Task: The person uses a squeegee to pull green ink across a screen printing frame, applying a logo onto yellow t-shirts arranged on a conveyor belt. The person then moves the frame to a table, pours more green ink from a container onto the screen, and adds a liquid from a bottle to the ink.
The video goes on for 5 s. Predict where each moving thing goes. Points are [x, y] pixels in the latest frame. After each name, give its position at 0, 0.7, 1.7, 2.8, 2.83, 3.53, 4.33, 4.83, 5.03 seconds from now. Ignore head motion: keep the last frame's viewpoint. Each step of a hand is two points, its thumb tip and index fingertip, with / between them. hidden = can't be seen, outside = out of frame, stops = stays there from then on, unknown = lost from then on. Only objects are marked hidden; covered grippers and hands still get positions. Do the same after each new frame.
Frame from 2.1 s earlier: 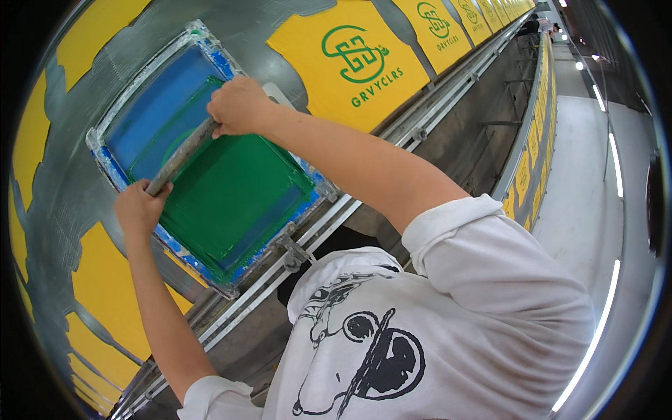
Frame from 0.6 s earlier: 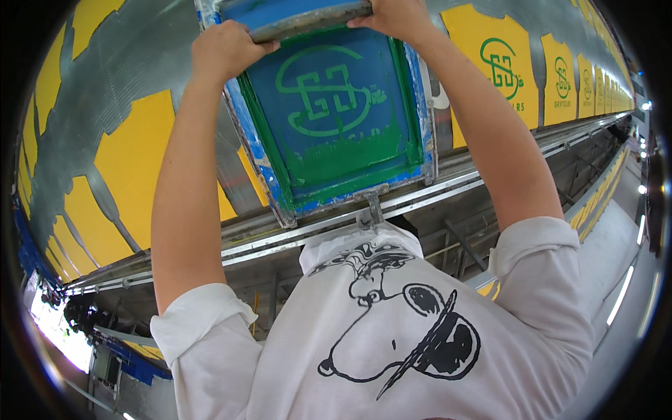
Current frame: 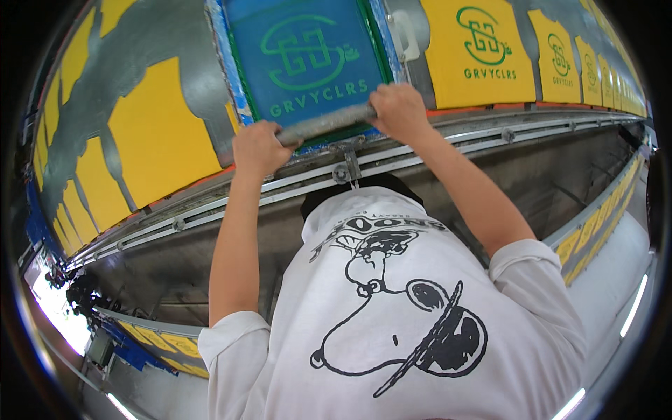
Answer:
blue screen printing frame: [307, 50] [307, 50] [316, 48] [161, 119] [157, 122] [157, 127] [144, 135] stops
squeegee: [327, 123] [329, 95] [310, 5] [190, 182] [185, 184] [144, 87] [148, 104] [172, 180] [172, 179]
left hand: [299, 141]/[276, 131] [324, 112]/[287, 105] [278, 29]/[279, 15] [176, 198]/[173, 183] [173, 200]/[170, 185] [130, 108]/[129, 102] [135, 125]/[130, 122] [161, 194]/[155, 186] [159, 191]/[152, 187]
right hand: [367, 121]/[379, 106] [348, 90]/[358, 77] [403, 7]/[404, 13] [222, 56]/[238, 46] [219, 59]/[233, 49] [204, 81]/[220, 67] [166, 97]/[175, 78] [196, 174]/[195, 166] [193, 172]/[195, 162]

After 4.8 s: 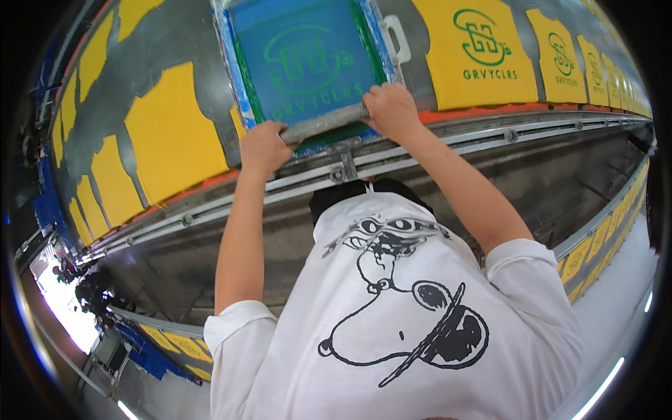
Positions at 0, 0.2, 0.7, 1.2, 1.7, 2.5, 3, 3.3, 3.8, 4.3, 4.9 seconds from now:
blue screen printing frame: [308, 61] [308, 61] [308, 61] [308, 61] [308, 61] [304, 61] [307, 57] [307, 57] [297, 57] [202, 97] [171, 125]
squeegee: [324, 123] [323, 122] [296, 12] [298, 28] [326, 124] [327, 96] [301, 3] [304, 11] [335, 131] [237, 154] [170, 148]
left hand: [299, 140]/[284, 131] [296, 137]/[278, 133] [266, 33]/[247, 36] [267, 46]/[250, 47] [301, 140]/[281, 135] [316, 109]/[285, 107] [283, 24]/[265, 21] [276, 35]/[276, 22] [309, 155]/[309, 130] [219, 177]/[214, 156] [156, 168]/[155, 153]
right hand: [365, 119]/[371, 108] [361, 116]/[370, 104] [330, 12]/[346, 1] [333, 23]/[351, 8] [361, 121]/[373, 105] [385, 33]/[397, 29] [390, 18]/[392, 23] [390, 12]/[392, 19] [385, 1]/[390, 7] [279, 26]/[294, 22] [215, 79]/[228, 71]

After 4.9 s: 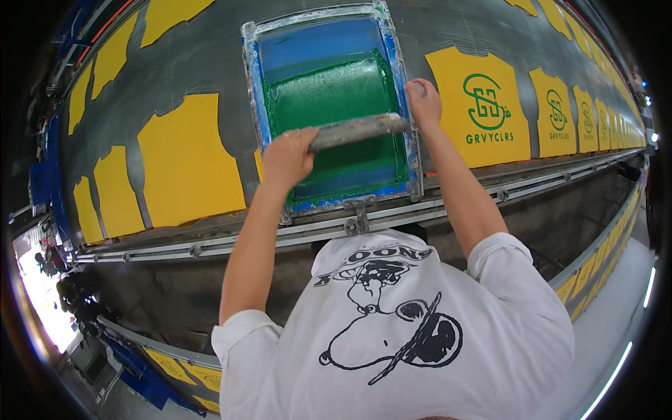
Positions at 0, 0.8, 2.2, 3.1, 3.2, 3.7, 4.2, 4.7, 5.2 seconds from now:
squeegee: [350, 132] [329, 60] [337, 134] [331, 102] [335, 127] [343, 160] [350, 155] [341, 79] [338, 70]
left hand: [310, 151]/[318, 131] [298, 76]/[279, 72] [312, 152]/[288, 148] [306, 117]/[283, 112] [310, 141]/[288, 135] [327, 178]/[299, 169] [341, 169]/[310, 160] [325, 94]/[301, 82] [306, 89]/[312, 74]
right hand: [408, 83]/[413, 82] [363, 59]/[377, 43] [370, 140]/[386, 128] [363, 105]/[380, 93] [366, 128]/[381, 116] [364, 163]/[380, 147] [369, 140]/[379, 131] [413, 85]/[419, 89] [417, 74]/[419, 83]

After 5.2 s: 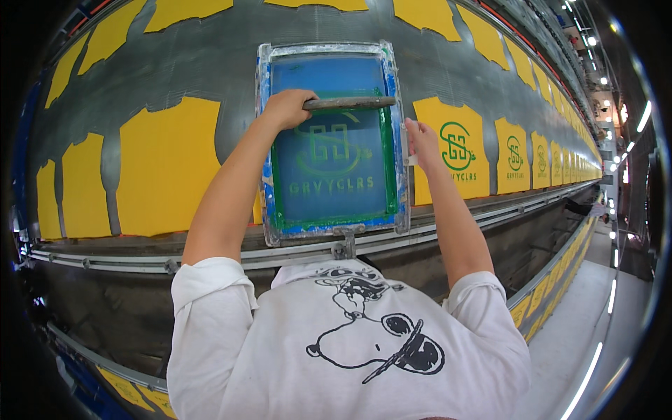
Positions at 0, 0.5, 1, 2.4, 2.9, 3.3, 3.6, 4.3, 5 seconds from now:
blue screen printing frame: [332, 140] [328, 142] [195, 151] [169, 160] stops
squeegee: [341, 104] [341, 217] [213, 222] [165, 113] [163, 205] [171, 212] [170, 135] [167, 154] [176, 201]
left hand: [309, 116]/[316, 103] [311, 230]/[319, 211] [191, 234]/[193, 216] [146, 126]/[138, 122] [149, 213]/[143, 201] [153, 224]/[145, 214] [149, 152]/[142, 146] [148, 166]/[140, 160] [166, 219]/[155, 202]
right hand: [407, 119]/[405, 126] [406, 108]/[408, 110] [283, 116]/[292, 114] [188, 121]/[203, 110] [191, 206]/[199, 200] [198, 217]/[206, 205] [192, 143]/[209, 131] [193, 158]/[207, 144] [186, 212]/[211, 190]

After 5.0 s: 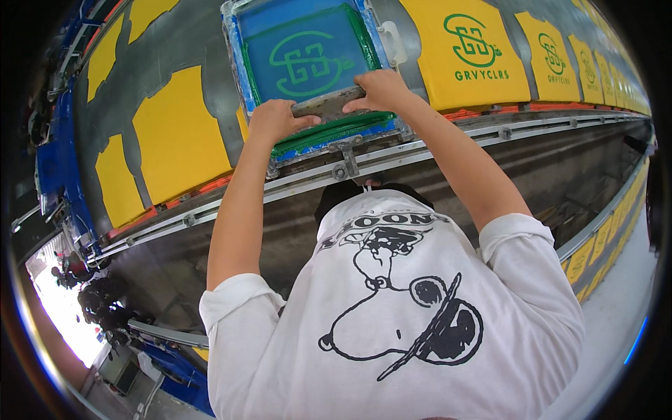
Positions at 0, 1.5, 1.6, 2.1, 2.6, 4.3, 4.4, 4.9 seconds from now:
blue screen printing frame: [310, 65] [306, 61] [303, 60] [203, 103] [184, 122] [166, 135] stops
squeegee: [328, 104] [338, 129] [340, 135] [235, 158] [178, 152] [187, 182] [187, 181] [166, 92]
left hand: [321, 123]/[292, 114] [317, 151]/[319, 128] [316, 155]/[317, 132] [217, 175]/[215, 160] [165, 168]/[164, 156] [176, 195]/[169, 189] [176, 194]/[169, 188] [154, 113]/[148, 116]
right hand: [344, 112]/[365, 88] [381, 8]/[386, 17] [380, 6]/[388, 14] [273, 40]/[285, 39] [227, 79]/[239, 73] [208, 177]/[210, 166] [207, 175]/[211, 163] [185, 88]/[194, 73]

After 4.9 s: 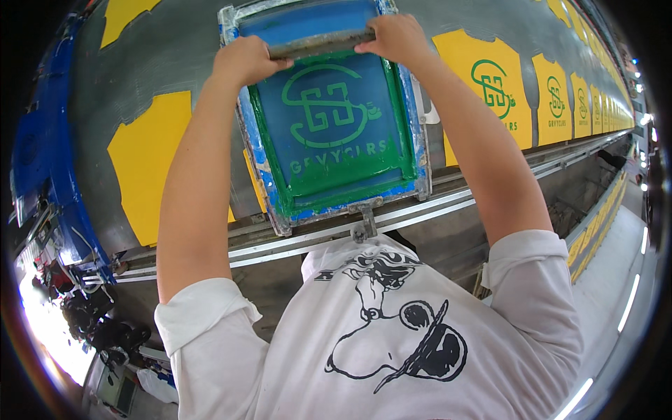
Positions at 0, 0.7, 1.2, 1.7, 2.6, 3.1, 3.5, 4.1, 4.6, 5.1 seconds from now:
blue screen printing frame: [328, 107] [328, 107] [328, 107] [328, 107] [333, 102] [334, 109] [266, 121] [162, 157] [173, 155] [167, 161]
squeegee: [320, 45] [333, 119] [342, 160] [346, 152] [333, 38] [353, 185] [303, 198] [187, 220] [152, 113] [149, 103]
left hand: [291, 69]/[261, 70] [306, 140]/[278, 133] [328, 182]/[296, 170] [340, 172]/[301, 156] [305, 58]/[298, 43] [333, 204]/[332, 182] [270, 218]/[271, 195] [170, 234]/[167, 217] [133, 134]/[134, 124] [131, 127]/[126, 119]
right hand: [357, 53]/[377, 40] [369, 121]/[386, 107] [367, 168]/[381, 145] [380, 121]/[386, 107] [425, 64]/[428, 76] [421, 49]/[420, 61] [372, 46]/[380, 44] [225, 105]/[240, 93] [222, 117]/[240, 105] [177, 97]/[189, 76]

